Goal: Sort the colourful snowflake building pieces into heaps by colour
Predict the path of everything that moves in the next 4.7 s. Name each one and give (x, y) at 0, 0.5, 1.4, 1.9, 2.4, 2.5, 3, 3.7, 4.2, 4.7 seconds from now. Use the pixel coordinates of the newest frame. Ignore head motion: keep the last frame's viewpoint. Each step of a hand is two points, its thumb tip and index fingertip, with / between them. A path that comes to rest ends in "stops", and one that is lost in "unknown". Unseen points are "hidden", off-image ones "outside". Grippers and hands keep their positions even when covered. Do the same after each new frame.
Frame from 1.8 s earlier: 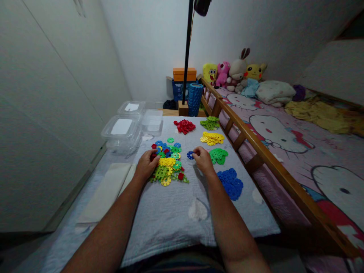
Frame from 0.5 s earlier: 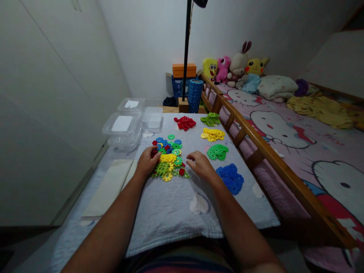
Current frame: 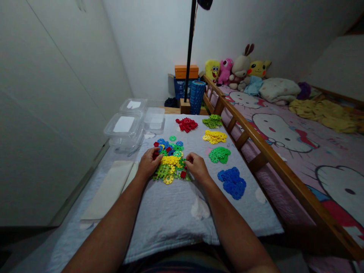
green snowflake piece: (182, 162) (213, 154) hidden hidden hidden hidden hidden hidden hidden hidden
green snowflake piece: hidden hidden hidden hidden (182, 150) (182, 151) (189, 150) (222, 150) hidden hidden
right hand: (185, 163)/(186, 163) (216, 153)/(216, 152) (204, 157)/(201, 157) (177, 155)/(177, 151) (184, 153)/(185, 151) (185, 153)/(185, 152) (191, 150)/(192, 150) (225, 150)/(223, 148) (202, 151)/(199, 150) (185, 152)/(182, 153)

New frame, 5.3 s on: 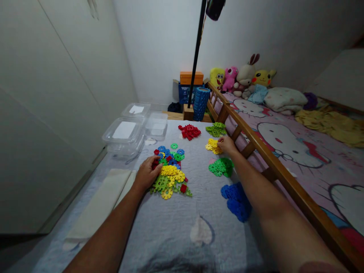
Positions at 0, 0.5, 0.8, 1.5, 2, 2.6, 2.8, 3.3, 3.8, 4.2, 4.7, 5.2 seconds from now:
heap of mixed-colour building pieces: (170, 171) (170, 171) (170, 171) (170, 171) (171, 170) (170, 169) (171, 168) (172, 168) (174, 169) (173, 170) (173, 169) (176, 165)
left hand: (161, 164)/(161, 159) (161, 165)/(161, 159) (161, 164)/(161, 159) (164, 195)/(161, 161) (172, 188)/(166, 160) (169, 174)/(164, 156) (164, 170)/(162, 157) (169, 161)/(163, 148) (174, 163)/(173, 151) (174, 154)/(174, 150) (165, 199)/(163, 163) (174, 167)/(168, 150)
right hand: (219, 145)/(218, 143) (213, 144)/(211, 144) (187, 160)/(184, 160) (175, 171)/(176, 167) (177, 168)/(178, 166) (174, 169)/(170, 167) (180, 166)/(178, 165) (176, 167)/(174, 163) (186, 161)/(184, 157) (189, 161)/(185, 156) (179, 167)/(182, 154) (186, 159)/(182, 158)

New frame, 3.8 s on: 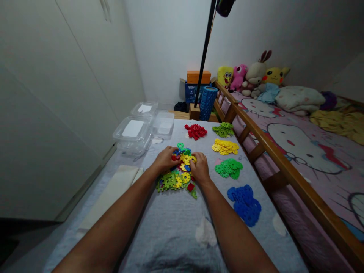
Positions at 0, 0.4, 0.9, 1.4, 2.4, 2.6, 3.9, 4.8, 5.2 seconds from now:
yellow snowflake piece: hidden hidden hidden hidden (195, 150) (202, 146) (218, 142) (210, 149) (219, 142)
left hand: (180, 162)/(179, 151) (181, 153)/(180, 150) (170, 197)/(169, 161) (180, 166)/(174, 149) (169, 151)/(172, 149) (173, 154)/(173, 150) stops
right hand: (192, 160)/(190, 157) (194, 160)/(191, 156) (185, 166)/(188, 153) (192, 159)/(188, 158) (197, 152)/(197, 152) (205, 148)/(205, 145) (221, 141)/(219, 141) (211, 149)/(211, 149) (220, 141)/(219, 140)

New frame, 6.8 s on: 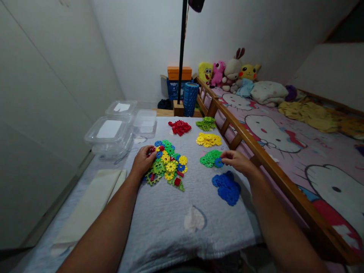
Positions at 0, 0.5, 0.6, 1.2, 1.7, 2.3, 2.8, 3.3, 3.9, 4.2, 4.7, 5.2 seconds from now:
blue snowflake piece: (219, 162) (230, 177) (229, 177) hidden hidden hidden hidden hidden hidden hidden hidden hidden
yellow snowflake piece: (183, 160) (183, 160) (183, 160) (183, 160) (183, 161) (185, 161) (218, 137) (218, 139) hidden hidden hidden hidden
yellow snowflake piece: hidden hidden hidden hidden hidden hidden (184, 161) (184, 161) (184, 161) (185, 160) (216, 134) (216, 139)
right hand: (221, 160)/(221, 159) (231, 178)/(230, 178) (230, 178)/(230, 178) (192, 161)/(189, 160) (185, 161)/(183, 159) (186, 164)/(186, 162) (217, 137)/(218, 135) (219, 140)/(218, 138) (188, 161)/(184, 156) (188, 162)/(185, 159) (217, 135)/(219, 134) (215, 140)/(215, 139)

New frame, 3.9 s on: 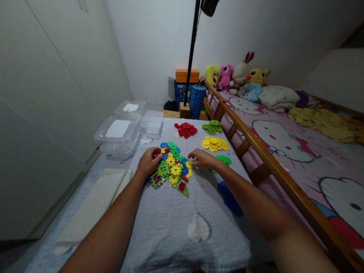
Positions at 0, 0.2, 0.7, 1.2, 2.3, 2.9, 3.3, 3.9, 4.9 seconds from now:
yellow snowflake piece: (189, 165) (190, 164) (223, 138) (222, 143) hidden hidden hidden hidden hidden
blue snowflake piece: (184, 161) (184, 161) (184, 161) (184, 161) (184, 161) (220, 164) (237, 187) (236, 190) hidden
right hand: (193, 164)/(189, 159) (193, 166)/(190, 163) (224, 140)/(226, 139) (222, 144)/(222, 143) (186, 164)/(183, 159) (220, 163)/(219, 160) (238, 189)/(237, 189) (235, 190)/(234, 189) (195, 171)/(194, 172)

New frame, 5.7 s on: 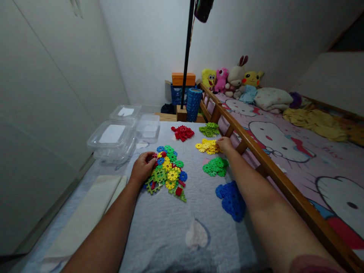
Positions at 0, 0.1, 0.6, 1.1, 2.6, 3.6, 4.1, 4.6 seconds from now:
lime green square lattice piece: (160, 175) (160, 175) (160, 175) (159, 173) (212, 130) (210, 128) hidden hidden
left hand: (156, 159)/(156, 155) (156, 159)/(156, 155) (148, 152)/(151, 151) (149, 152)/(152, 151) (154, 156)/(152, 153) (154, 157)/(153, 154) (149, 162)/(149, 157) (113, 200)/(98, 188)
right hand: (216, 143)/(218, 142) (217, 143)/(219, 142) (175, 165)/(174, 165) (161, 179)/(163, 174) (212, 130)/(211, 129) (206, 135)/(204, 132) (182, 161)/(180, 157) (177, 178)/(173, 171)

